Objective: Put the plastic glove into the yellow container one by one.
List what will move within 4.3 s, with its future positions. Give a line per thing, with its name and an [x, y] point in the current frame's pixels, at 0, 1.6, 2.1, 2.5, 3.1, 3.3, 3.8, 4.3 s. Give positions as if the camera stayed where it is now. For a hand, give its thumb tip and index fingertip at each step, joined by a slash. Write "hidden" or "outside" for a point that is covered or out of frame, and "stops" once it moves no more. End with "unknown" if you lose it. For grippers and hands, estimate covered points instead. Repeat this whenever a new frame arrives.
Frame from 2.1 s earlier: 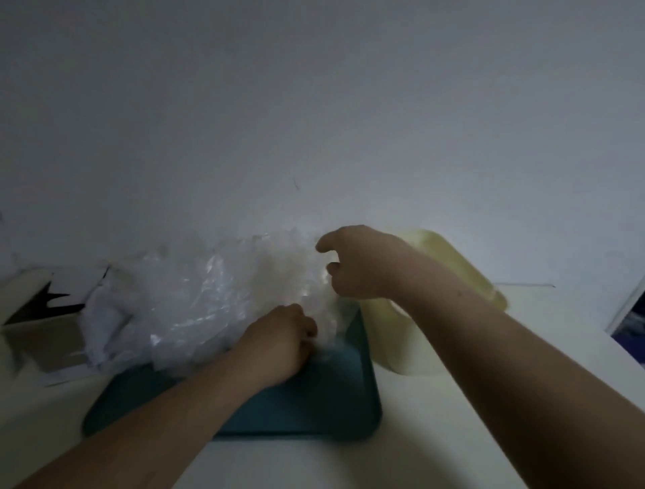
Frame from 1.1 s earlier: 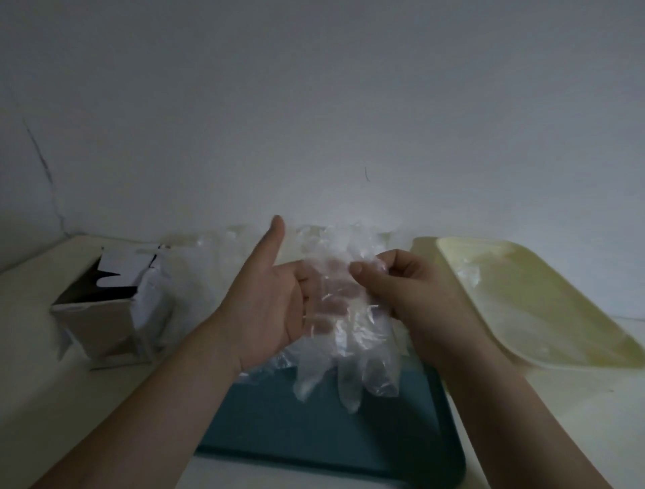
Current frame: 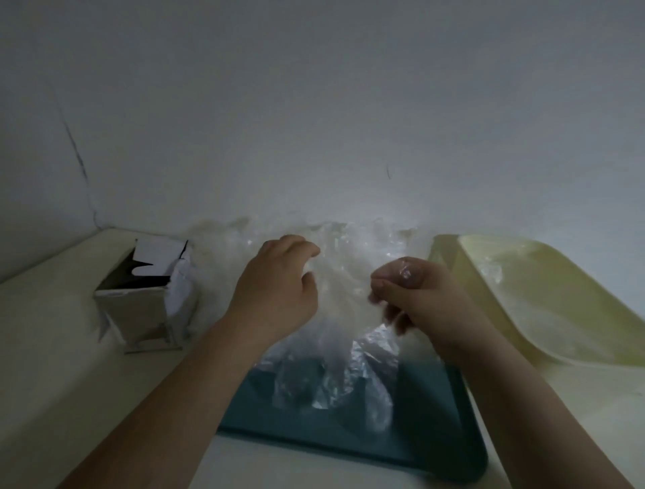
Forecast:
clear plastic glove: [341, 338] [357, 330] [393, 343] [373, 351] [391, 342] [405, 336] [466, 285] [470, 244]
left hand: [314, 270]/[320, 252] [333, 257]/[356, 259] [327, 252]/[347, 264] [362, 276]/[370, 285] [352, 234]/[373, 228] [371, 236]/[372, 237] [389, 226]/[396, 234] [505, 161]/[515, 160]
right hand: [379, 285]/[377, 285] [406, 259]/[396, 251] [454, 286]/[442, 287] [424, 307]/[415, 301] [450, 310]/[423, 284] [466, 312]/[454, 302] [532, 223]/[529, 225] [511, 274]/[501, 265]

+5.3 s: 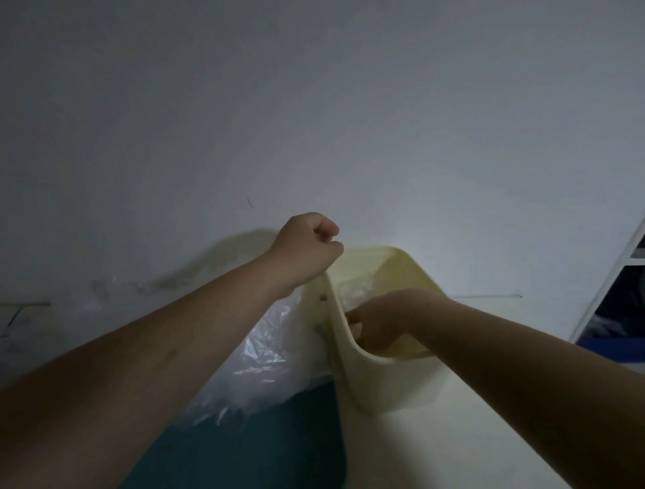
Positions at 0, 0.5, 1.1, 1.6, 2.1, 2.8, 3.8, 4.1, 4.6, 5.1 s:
clear plastic glove: hidden [250, 339] [191, 331] [200, 329] [209, 370] [228, 387] [221, 385] [204, 383] [207, 339] [211, 330]
left hand: [339, 242]/[338, 227] [252, 358]/[251, 322] [164, 298]/[181, 314] [175, 284]/[211, 321] [173, 306]/[185, 310] [159, 316]/[170, 316] [186, 347]/[172, 361] [176, 353]/[180, 273] [188, 234]/[210, 236] [181, 255]/[182, 253]
right hand: [351, 345]/[341, 318] [293, 290]/[294, 293] [259, 322]/[241, 257] [226, 281]/[223, 293] [229, 292]/[234, 311] [223, 354]/[240, 362] [217, 314]/[229, 335] [212, 307]/[226, 323] [212, 248]/[215, 271] [248, 214]/[245, 224]

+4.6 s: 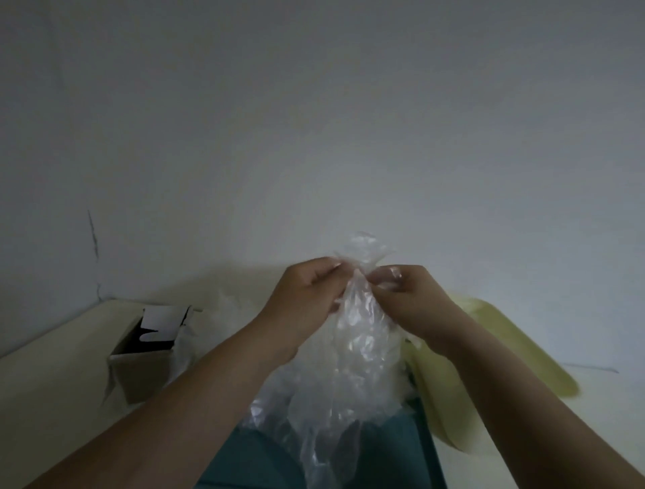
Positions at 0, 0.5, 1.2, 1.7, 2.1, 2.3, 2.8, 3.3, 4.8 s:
clear plastic glove: [353, 348] [350, 343] [407, 300] [416, 322] [410, 328] [418, 325] [473, 327] [463, 339] hidden
left hand: [349, 268]/[362, 271] [330, 282]/[331, 280] [386, 263]/[398, 266] [395, 276]/[401, 273] [399, 280]/[399, 280] [409, 277]/[408, 276] [467, 282]/[464, 281] [453, 284]/[449, 285] [327, 325]/[334, 345]
right hand: [361, 279]/[359, 297] [391, 258]/[384, 265] [472, 304]/[472, 308] [459, 318]/[463, 305] [463, 308]/[466, 307] [447, 362]/[437, 333] [522, 259]/[511, 267] [448, 369]/[428, 341] [315, 360]/[316, 336]

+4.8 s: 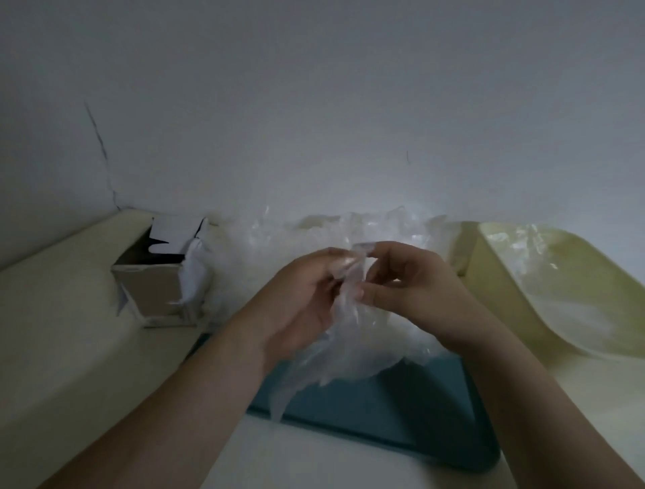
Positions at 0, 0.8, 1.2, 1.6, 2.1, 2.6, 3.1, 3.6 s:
clear plastic glove: [338, 328] [349, 246] [361, 280] [363, 332] [359, 303] [371, 321] [374, 297] [376, 333]
left hand: [372, 249]/[379, 275] [311, 222]/[323, 227] [316, 245]/[303, 213] [352, 246]/[358, 261] [322, 236]/[323, 261] [348, 261]/[346, 285] [340, 250]/[338, 235] [359, 225]/[382, 247]
right hand: [352, 291]/[353, 263] [390, 253]/[388, 266] [397, 244]/[389, 269] [352, 304]/[373, 296] [393, 257]/[401, 270] [390, 281]/[381, 265] [409, 284]/[406, 291] [409, 282]/[403, 277]

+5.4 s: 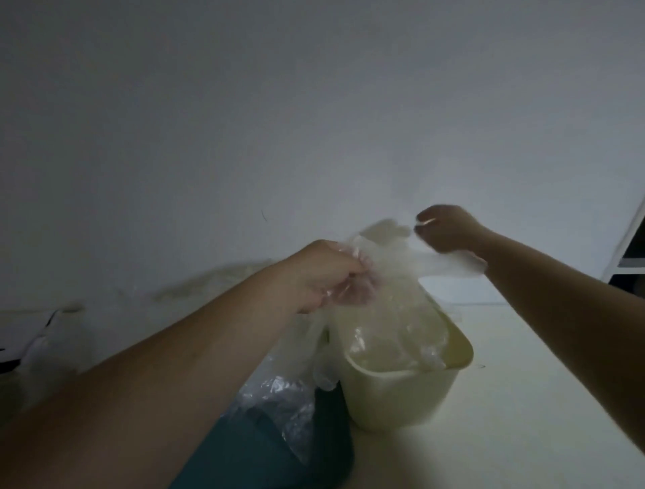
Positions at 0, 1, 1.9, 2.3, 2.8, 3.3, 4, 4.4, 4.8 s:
clear plastic glove: [393, 297] [366, 315] hidden hidden hidden hidden hidden hidden hidden
clear plastic glove: hidden [292, 412] [223, 352] [231, 352] [219, 352] [220, 368] [216, 404] [176, 399] [180, 358]
left hand: [369, 271]/[372, 264] [306, 416]/[295, 411] [204, 288]/[230, 303] [206, 325]/[208, 335] [183, 318]/[191, 333] [164, 295]/[189, 314] [161, 298]/[165, 306] [141, 278]/[172, 280] [151, 277]/[188, 278]
right hand: [418, 226]/[413, 220] [364, 345]/[355, 327] [224, 313]/[241, 321] [255, 293]/[249, 319] [268, 272]/[260, 288] [242, 317]/[243, 329] [227, 366]/[239, 370] [194, 369]/[177, 366] [202, 342]/[195, 341]

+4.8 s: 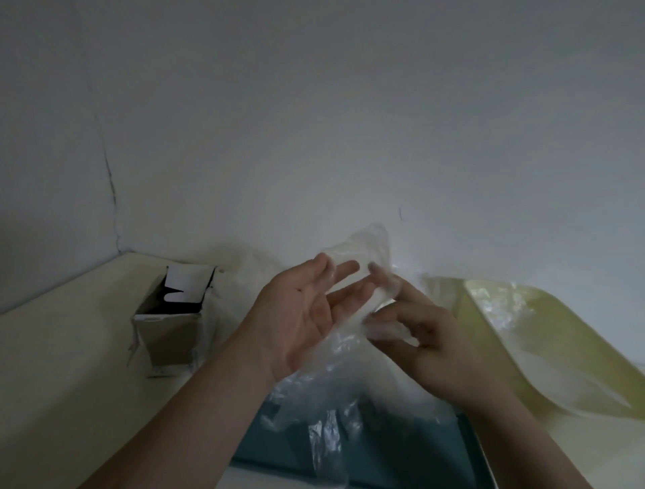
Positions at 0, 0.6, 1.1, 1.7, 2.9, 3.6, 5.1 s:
clear plastic glove: [348, 343] [382, 322] [456, 316] [475, 297] [502, 332] hidden hidden
clear plastic glove: hidden hidden hidden hidden hidden [394, 319] [383, 349]
left hand: [332, 259]/[354, 266] [358, 300]/[324, 232] [401, 259]/[410, 270] [489, 217]/[506, 224] [469, 304]/[466, 301] [392, 298]/[406, 320] [356, 268]/[360, 271]
right hand: [369, 333]/[364, 330] [421, 306]/[431, 317] [503, 277]/[502, 284] [527, 302]/[515, 290] [489, 372]/[480, 364] [423, 330]/[430, 259] [414, 340]/[403, 293]

